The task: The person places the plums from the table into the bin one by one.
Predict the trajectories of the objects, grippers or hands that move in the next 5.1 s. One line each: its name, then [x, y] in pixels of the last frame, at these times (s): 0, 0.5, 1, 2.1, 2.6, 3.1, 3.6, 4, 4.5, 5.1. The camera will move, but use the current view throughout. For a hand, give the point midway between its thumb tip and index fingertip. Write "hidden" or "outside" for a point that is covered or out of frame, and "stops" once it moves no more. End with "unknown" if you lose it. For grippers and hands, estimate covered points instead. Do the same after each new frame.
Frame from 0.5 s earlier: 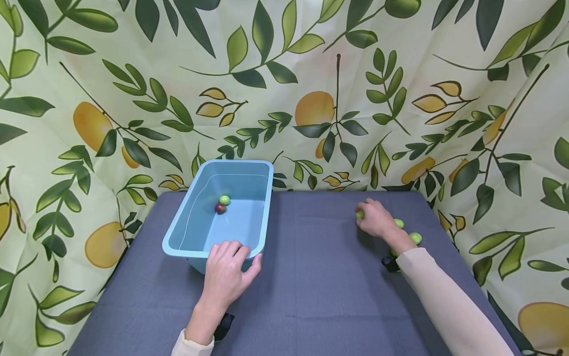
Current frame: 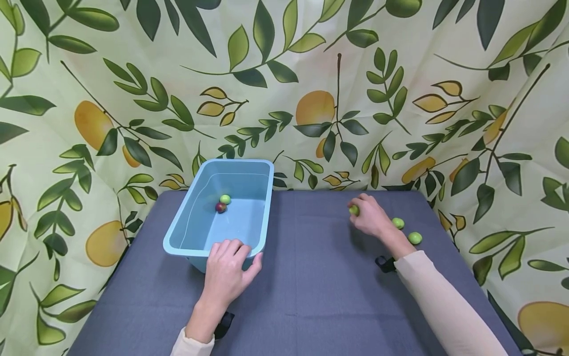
green plum: [354, 210] [345, 207] [333, 210] [299, 205] [286, 203] [270, 204] [261, 208] [238, 208] stops
right hand: [354, 212] [344, 209] [331, 211] [296, 209] [279, 207] [260, 208] [252, 212] [256, 212] [275, 215] [293, 219]

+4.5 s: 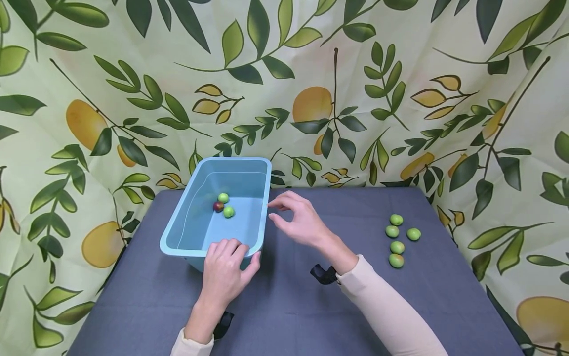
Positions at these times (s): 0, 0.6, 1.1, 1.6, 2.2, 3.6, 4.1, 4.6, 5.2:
green plum: [392, 231] [392, 231] [392, 231] [392, 231] [392, 231] [392, 231] [390, 232] [387, 228] [382, 225]
right hand: [272, 214] [290, 218] [309, 223] [328, 224] [355, 218] [391, 229] [390, 235] [388, 230] [382, 226]

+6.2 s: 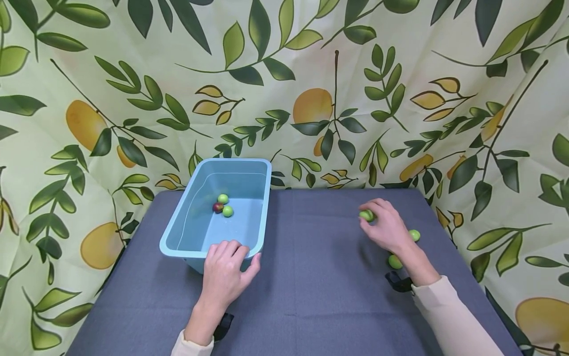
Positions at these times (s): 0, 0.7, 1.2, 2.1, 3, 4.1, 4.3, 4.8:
green plum: [366, 215] [349, 207] [328, 203] [292, 201] [262, 212] [235, 218] [230, 220] [230, 220]
right hand: [365, 216] [346, 206] [325, 202] [288, 200] [257, 213] [252, 221] [259, 221] [284, 220]

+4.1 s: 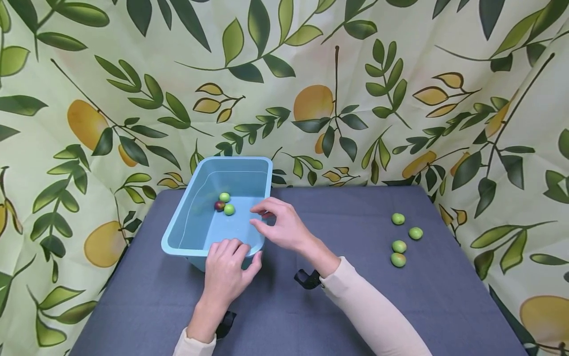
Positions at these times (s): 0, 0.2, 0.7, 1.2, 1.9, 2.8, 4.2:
right hand: [252, 220] [260, 220] [284, 219] [307, 220] [338, 223] [378, 232] [401, 246]

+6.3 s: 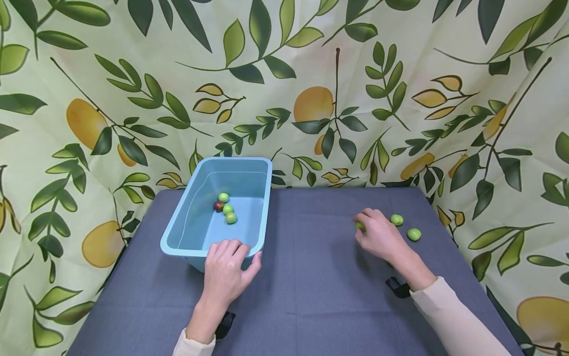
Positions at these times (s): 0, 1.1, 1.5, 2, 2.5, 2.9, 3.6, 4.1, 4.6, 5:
green plum: [360, 225] [318, 213] [301, 210] [283, 206] [267, 207] [260, 210] [250, 218] stops
right hand: [360, 227] [318, 216] [300, 211] [278, 206] [260, 208] [253, 212] [248, 216] [264, 222] [282, 231] [304, 234]

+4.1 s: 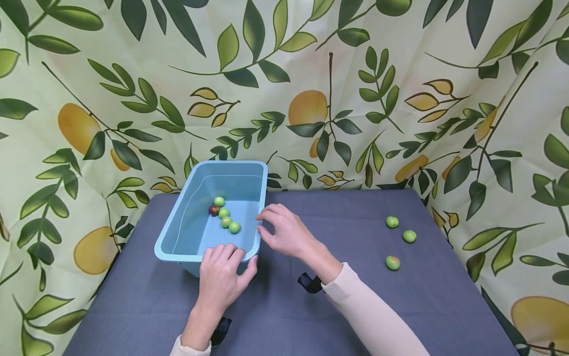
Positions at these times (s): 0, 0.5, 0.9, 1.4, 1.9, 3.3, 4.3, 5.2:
green plum with a reddish blush: [392, 262] [392, 262] [392, 262] [392, 262] hidden [384, 258] [362, 243] [347, 228]
right hand: [259, 225] [278, 234] [300, 237] [325, 243] [360, 247] [385, 263] [363, 246] [346, 230]

